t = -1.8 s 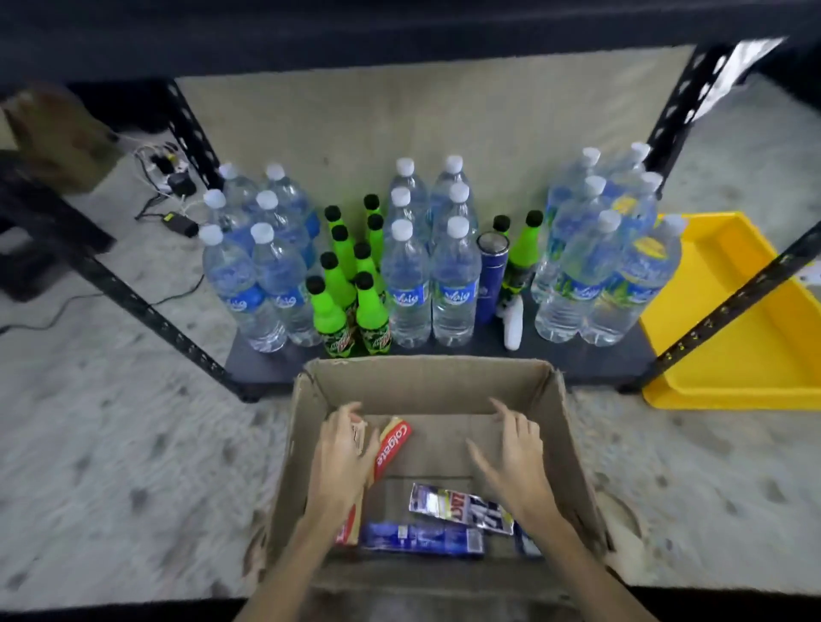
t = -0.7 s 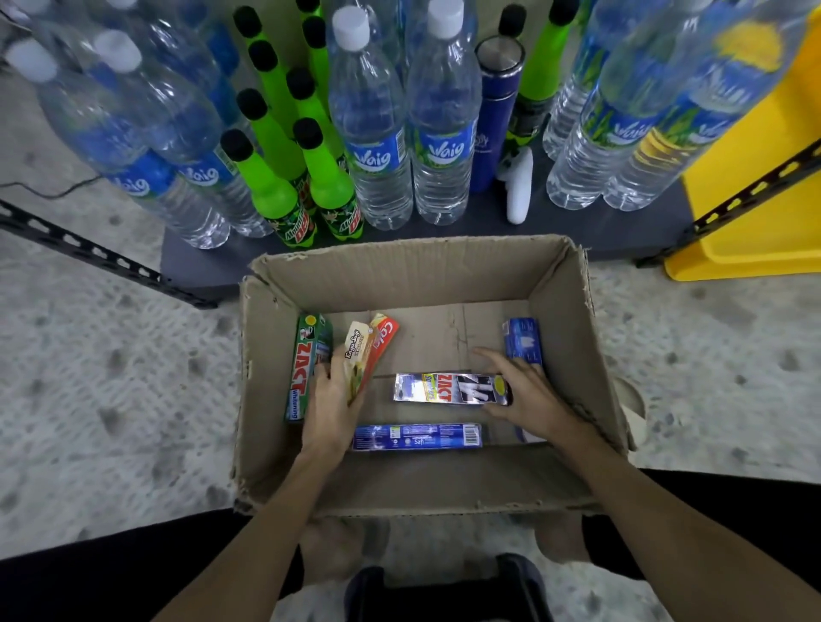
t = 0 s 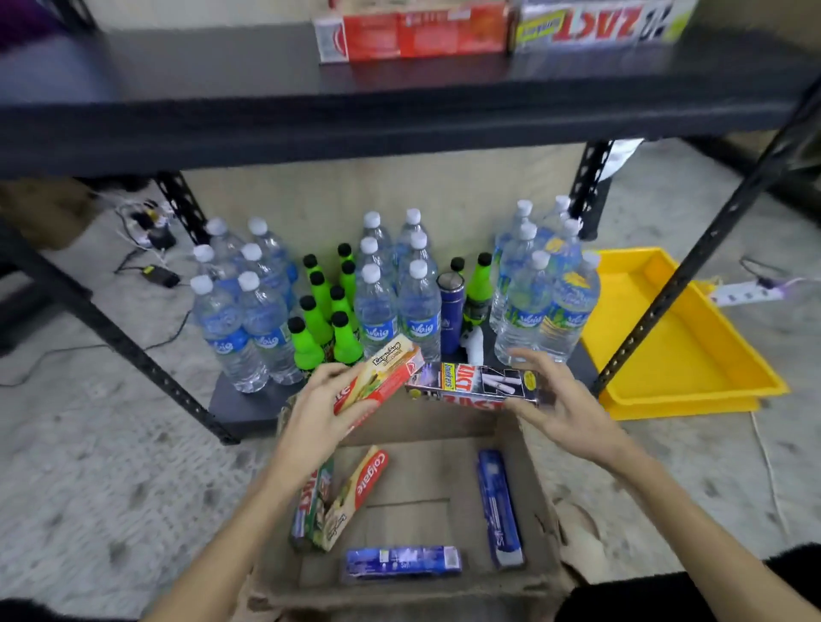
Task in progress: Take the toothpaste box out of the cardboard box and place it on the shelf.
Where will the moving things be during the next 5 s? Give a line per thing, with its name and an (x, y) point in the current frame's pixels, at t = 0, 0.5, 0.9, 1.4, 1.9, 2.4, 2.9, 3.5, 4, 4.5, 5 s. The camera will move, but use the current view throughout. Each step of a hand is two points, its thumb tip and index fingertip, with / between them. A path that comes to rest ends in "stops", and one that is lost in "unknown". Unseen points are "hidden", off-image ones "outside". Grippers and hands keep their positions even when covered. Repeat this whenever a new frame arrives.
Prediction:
red and cream Colgate toothpaste box: (377, 380) (386, 167) outside outside outside outside outside stops
silver Zact Smokers toothpaste box: (475, 383) (603, 181) outside outside outside outside outside stops
red and cream Colgate toothpaste box: (351, 496) (351, 496) (351, 496) (351, 496) (351, 496) (351, 496) (351, 496) (351, 496) (351, 496) (369, 475) (382, 469)
blue Safi toothpaste box: (499, 507) (499, 507) (499, 507) (499, 507) (499, 507) (499, 507) (499, 507) (499, 507) (499, 507) (479, 489) (470, 478)
left hand: (374, 405)/(363, 365) (382, 193)/(370, 136) outside outside outside outside outside (399, 379)/(366, 345) (375, 495)/(351, 479) (365, 512)/(355, 478) (379, 504)/(368, 471)
right hand: (508, 402)/(509, 354) (706, 187)/(692, 113) outside outside outside outside outside (459, 388)/(487, 341) (473, 504)/(503, 467) (480, 515)/(492, 467) (471, 514)/(482, 460)

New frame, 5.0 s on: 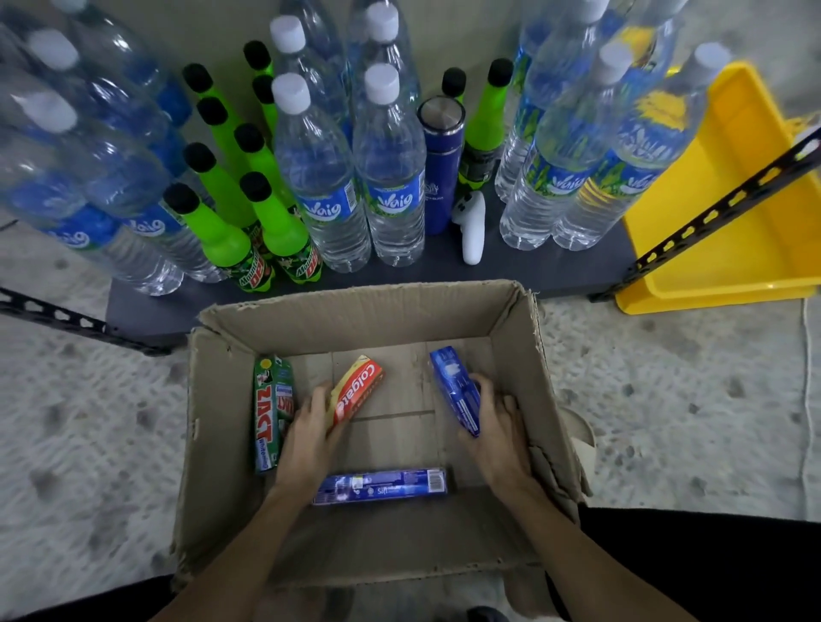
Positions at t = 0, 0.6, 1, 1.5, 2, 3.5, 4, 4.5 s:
red and cream Colgate toothpaste box: (348, 395) (329, 328) hidden hidden hidden hidden hidden hidden
blue Safi toothpaste box: (460, 395) (523, 293) hidden hidden hidden hidden hidden hidden
green Zact Whitening toothpaste box: (272, 413) (272, 413) (272, 413) (272, 413) (272, 413) (272, 413) (272, 413) (296, 405)
left hand: (348, 427)/(332, 389) (316, 372)/(291, 306) unknown
right hand: (460, 433)/(476, 375) (551, 361)/(557, 287) unknown

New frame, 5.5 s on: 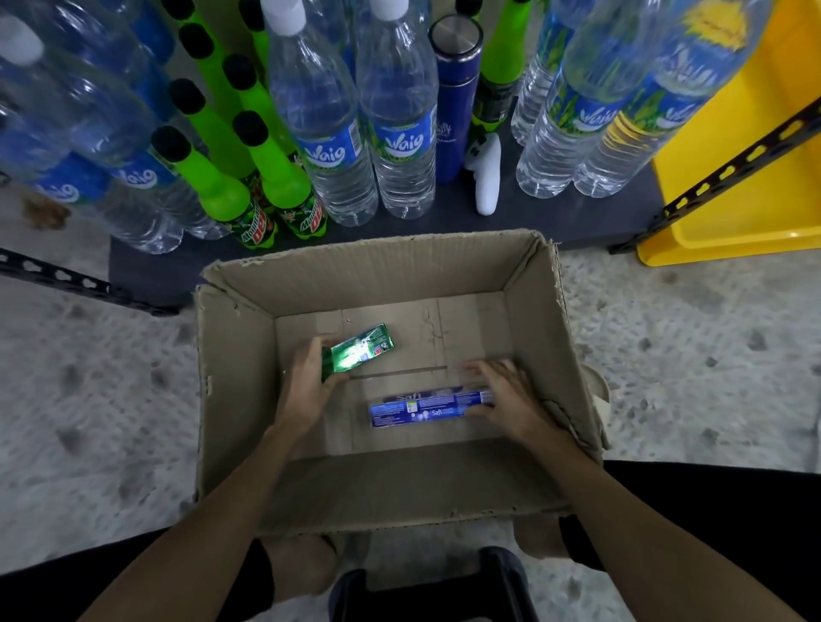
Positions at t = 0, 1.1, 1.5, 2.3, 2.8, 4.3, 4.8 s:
green Zact Whitening toothpaste box: (346, 354) (347, 348) (336, 309) hidden hidden hidden hidden
blue and white Safi toothpaste box: (431, 407) (428, 395) (441, 360) hidden hidden hidden hidden
left hand: (344, 376)/(334, 344) (347, 365)/(332, 333) (341, 333)/(324, 293) unknown
right hand: (464, 412)/(462, 368) (461, 405)/(457, 348) (477, 385)/(491, 306) unknown

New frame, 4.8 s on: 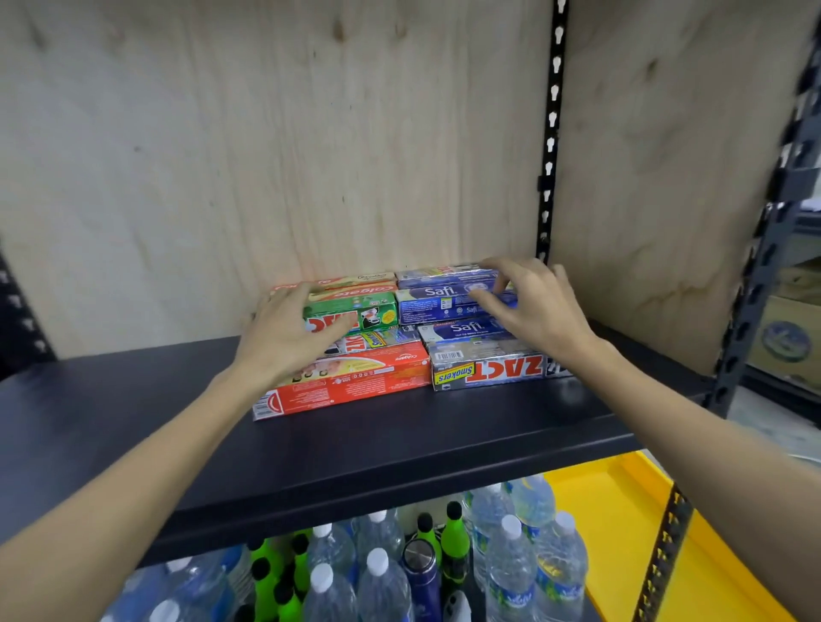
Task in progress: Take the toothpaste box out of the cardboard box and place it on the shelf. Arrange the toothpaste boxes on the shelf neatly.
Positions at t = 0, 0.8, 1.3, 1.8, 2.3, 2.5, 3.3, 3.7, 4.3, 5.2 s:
red Colgate toothpaste box with family picture: (343, 381) (343, 381) (342, 382) (323, 400) (316, 402) (316, 402) (315, 419) (297, 439) (225, 483) (125, 421)
left hand: (355, 313)/(323, 288) (321, 398)/(306, 360) (295, 405)/(274, 359) (253, 411)/(261, 385) (255, 421)/(234, 403) (243, 409)/(234, 385) (257, 430)/(268, 396) (246, 442)/(201, 410) (310, 501)/(222, 430) (43, 447)/(46, 409)
right hand: (474, 292)/(483, 264) (443, 351)/(453, 328) (398, 381)/(408, 328) (392, 395)/(398, 346) (398, 394)/(414, 356) (395, 399)/(409, 349) (396, 386)/(401, 374) (387, 417)/(384, 417) (325, 435)/(276, 474) (204, 419)/(217, 376)

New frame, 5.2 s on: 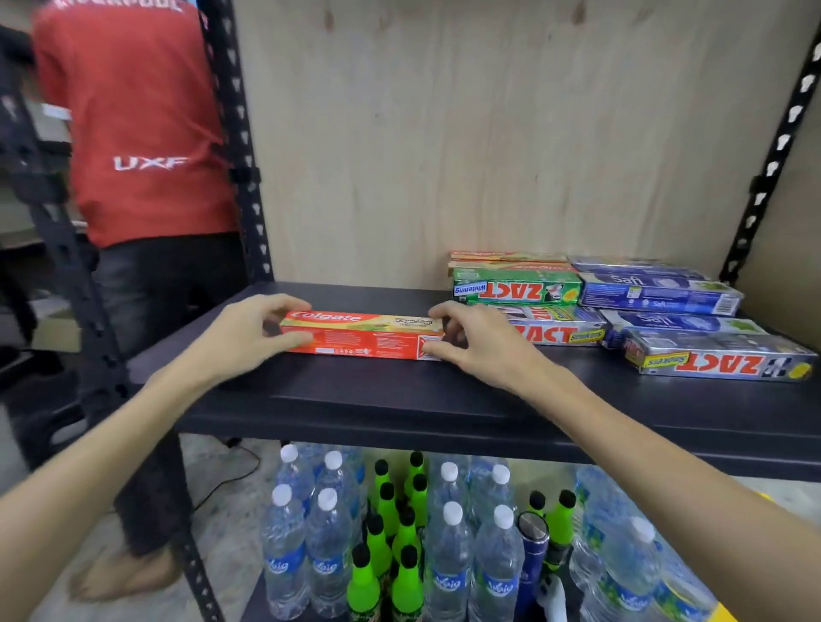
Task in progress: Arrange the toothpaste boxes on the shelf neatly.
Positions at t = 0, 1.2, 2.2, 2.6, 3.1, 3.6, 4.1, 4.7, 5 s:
red and cream Colgate toothpaste box: (508, 255) (508, 255) (508, 255) (494, 256) (464, 225) (342, 309) (327, 289) stops
red Colgate toothpaste box with family picture: (363, 335) (330, 272) stops
left hand: (311, 340)/(311, 313) (320, 280)/(294, 253) (460, 248)/(467, 262) (443, 250)/(443, 258) (428, 228)/(415, 213) (301, 312)/(278, 299) (300, 294)/(273, 277) (295, 294)/(284, 279) (297, 293)/(287, 280)
right hand: (423, 347)/(429, 315) (370, 275)/(389, 243) (569, 252)/(558, 252) (551, 242)/(553, 249) (500, 222)/(531, 201) (377, 306)/(405, 284) (358, 296)/(385, 276) (356, 300)/(370, 279) (356, 298)/(368, 280)

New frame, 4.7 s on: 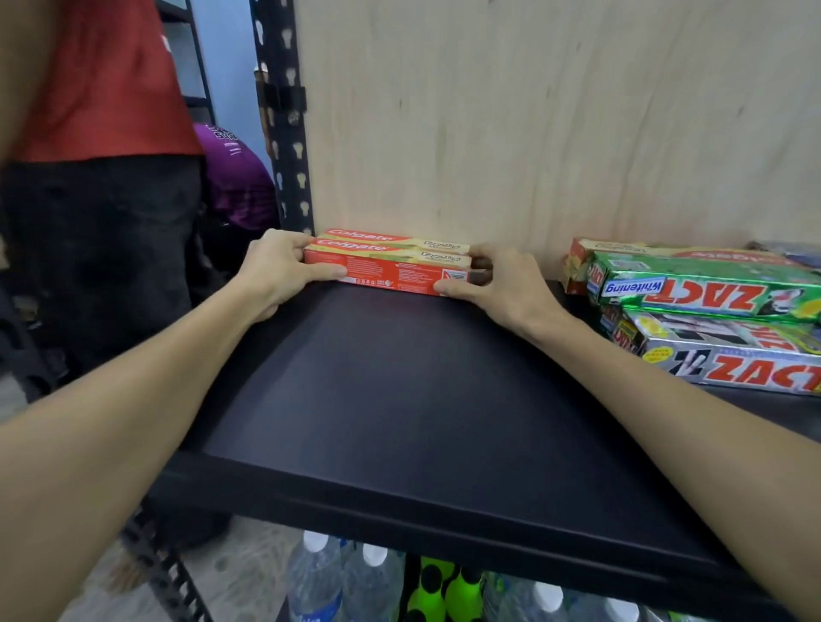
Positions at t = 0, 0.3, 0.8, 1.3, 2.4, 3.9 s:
red and cream Colgate toothpaste box: (673, 253) (673, 253) (673, 253) (673, 253) (673, 253) (594, 427)
left hand: (346, 273)/(331, 251) (348, 272)/(334, 252) (350, 270)/(329, 246) (354, 276)/(287, 223) (580, 231)/(582, 232) (460, 384)/(411, 329)
right hand: (434, 288)/(451, 259) (435, 286)/(449, 259) (437, 286)/(452, 263) (445, 284)/(476, 256) (790, 236)/(758, 218) (753, 518)/(750, 428)

